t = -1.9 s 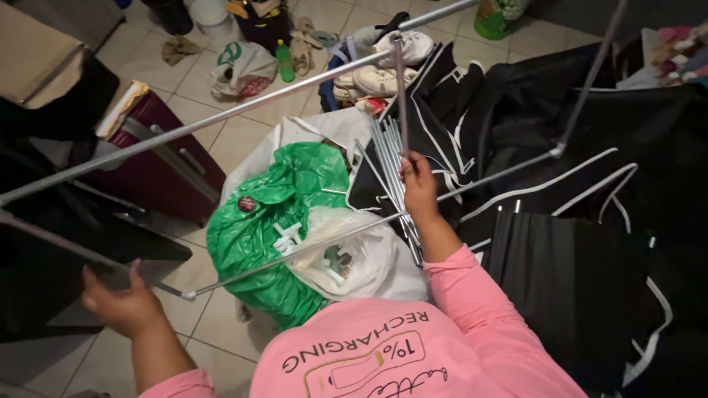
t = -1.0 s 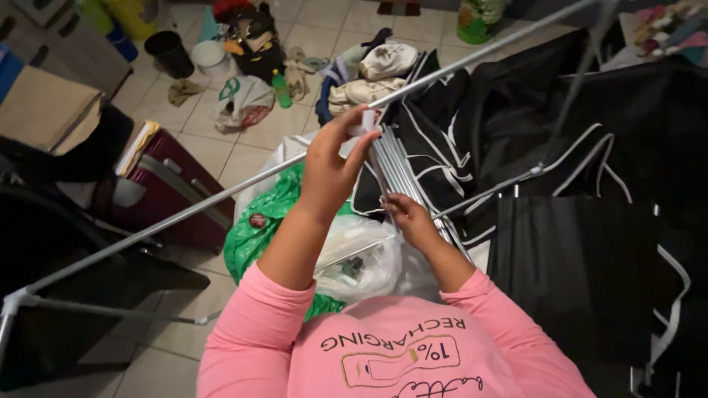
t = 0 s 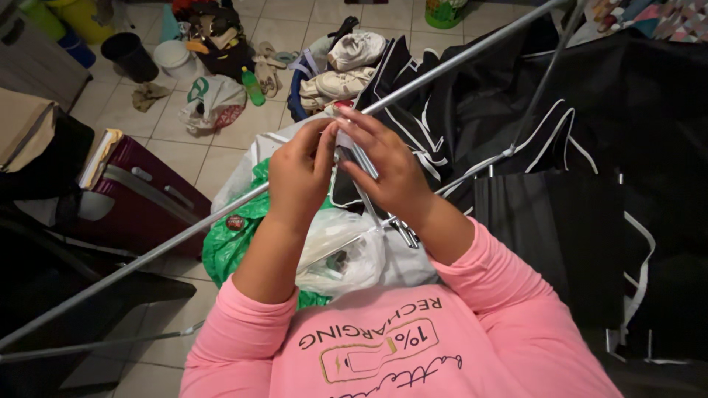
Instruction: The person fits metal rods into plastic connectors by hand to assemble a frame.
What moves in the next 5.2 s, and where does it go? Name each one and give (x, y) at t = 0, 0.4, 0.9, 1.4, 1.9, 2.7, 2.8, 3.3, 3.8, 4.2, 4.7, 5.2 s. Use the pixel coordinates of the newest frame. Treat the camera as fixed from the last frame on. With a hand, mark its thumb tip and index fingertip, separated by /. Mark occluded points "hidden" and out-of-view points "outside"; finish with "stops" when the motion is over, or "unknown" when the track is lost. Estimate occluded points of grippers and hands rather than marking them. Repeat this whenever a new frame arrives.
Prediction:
metal rod frame: (363, 193) (357, 190) (360, 195) (360, 203) (361, 204) (359, 205) (359, 207) (356, 209) (358, 207) (363, 210) stops
white plastic T-connector: (342, 132) (336, 137) (344, 132) (344, 150) (344, 157) (356, 164) (359, 165) (364, 166) (362, 167) stops
left hand: (334, 128)/(334, 122) (327, 139)/(332, 128) (339, 167)/(335, 151) (348, 166)/(334, 164) (344, 172)/(337, 158) (338, 179)/(331, 168) (340, 179)/(332, 170) (349, 185)/(339, 173) (346, 181)/(337, 169) (347, 183)/(342, 169) (347, 186)/(340, 174) (346, 185)/(337, 180)
right hand: (344, 165)/(345, 123) (346, 150)/(334, 124) (352, 136)/(345, 118) (351, 155)/(336, 133) (351, 162)/(335, 143) (364, 169)/(349, 151) (366, 170)/(351, 154) (373, 168)/(359, 154) (375, 169)/(363, 155) (370, 170)/(365, 148) (371, 167)/(360, 160) (370, 166)/(360, 161)

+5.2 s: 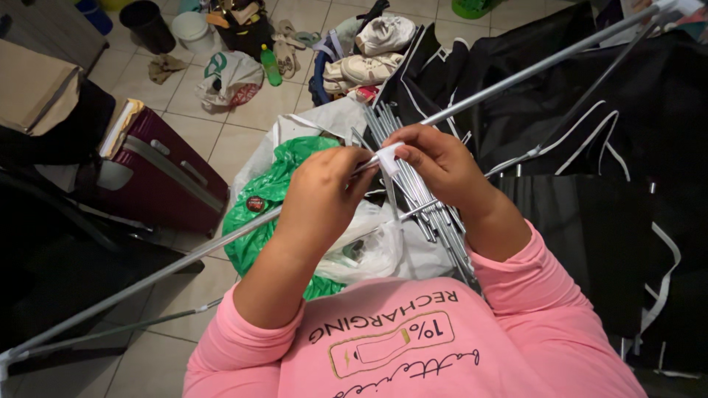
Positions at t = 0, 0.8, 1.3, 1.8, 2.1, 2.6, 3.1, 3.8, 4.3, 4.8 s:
white plastic T-connector: (389, 157) (386, 154) (391, 159) (417, 140) (402, 143) (390, 153) (399, 150) (391, 149) (391, 156) (390, 157)
left hand: (376, 170)/(367, 164) (381, 178)/(366, 156) (385, 175)/(373, 164) (389, 173)/(378, 164) (391, 169)/(380, 162) (382, 170)/(377, 158) (387, 169)/(377, 157) (383, 167)/(377, 154) (386, 169)/(378, 157) (384, 173)/(379, 154)
right hand: (400, 152)/(389, 147) (380, 181)/(381, 142) (391, 175)/(380, 150) (416, 159)/(412, 137) (405, 160)/(409, 130) (393, 177)/(406, 157) (393, 162)/(403, 143) (386, 164)/(387, 145) (398, 167)/(389, 142) (390, 168)/(388, 142)

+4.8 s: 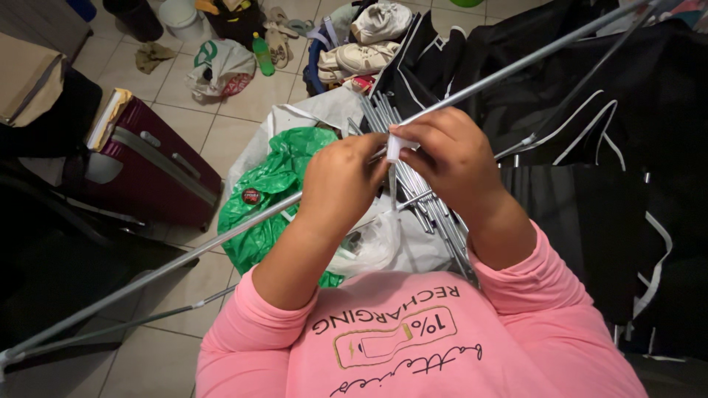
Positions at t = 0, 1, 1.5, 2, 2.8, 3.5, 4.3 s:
white plastic T-connector: (397, 145) (392, 141) (386, 142) (390, 138) (383, 140) (385, 140) (390, 139)
left hand: (390, 162)/(385, 142) (382, 158)/(369, 157) (376, 160)/(368, 151) (369, 157)/(361, 150) (367, 156)/(364, 146) (370, 161)/(368, 143) (346, 173)/(328, 166)
right hand: (397, 156)/(396, 129) (395, 151)/(394, 125) (392, 148)/(383, 121) (391, 148)/(390, 118) (391, 148)/(382, 122) (398, 155)/(383, 126) (402, 165)/(402, 114)

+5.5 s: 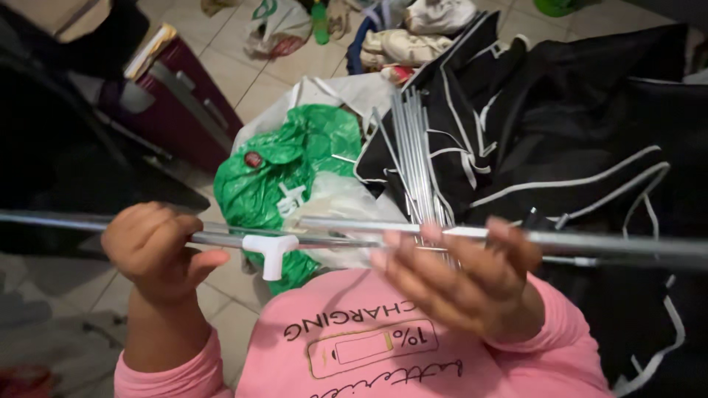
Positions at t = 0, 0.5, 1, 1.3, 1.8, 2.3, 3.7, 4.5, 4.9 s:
metal rod frame: (348, 227) (358, 241) (386, 180) (386, 181) (382, 191) (391, 152) (354, 182) (370, 212) (357, 223)
white plastic T-connector: (271, 250) (301, 256) (351, 206) (341, 209) (326, 213) (352, 189) (401, 182) (354, 175) (335, 198)
left hand: (238, 253)/(194, 225) (271, 263)/(216, 246) (325, 223)/(308, 181) (359, 182)/(347, 188) (378, 185)/(349, 200) (384, 133)/(357, 151) (345, 198)/(304, 202) (315, 183)/(310, 168) (319, 215)/(335, 173)
right hand: (402, 266)/(384, 256) (336, 313)/(335, 235) (355, 211)/(353, 202) (360, 223)/(350, 219) (340, 225)/(339, 224) (369, 202)/(359, 214) (361, 194)/(393, 170) (419, 169)/(426, 136) (399, 191)/(413, 169)

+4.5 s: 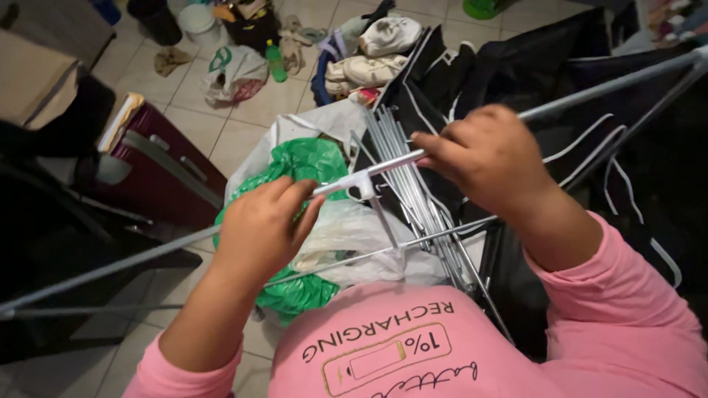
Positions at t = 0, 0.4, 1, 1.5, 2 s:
metal rod frame: (382, 216) (373, 228) (365, 246) (360, 257) (357, 260)
white plastic T-connector: (358, 184) (346, 210) (337, 222) (324, 235) (319, 245)
left hand: (322, 201)/(314, 188) (334, 231)/(341, 186) (334, 234)/(321, 225) (326, 244)/(304, 238) (319, 254)/(302, 246)
right hand: (417, 164)/(417, 133) (406, 188)/(414, 164) (397, 212)/(405, 186) (389, 222)/(398, 196) (382, 231)/(390, 205)

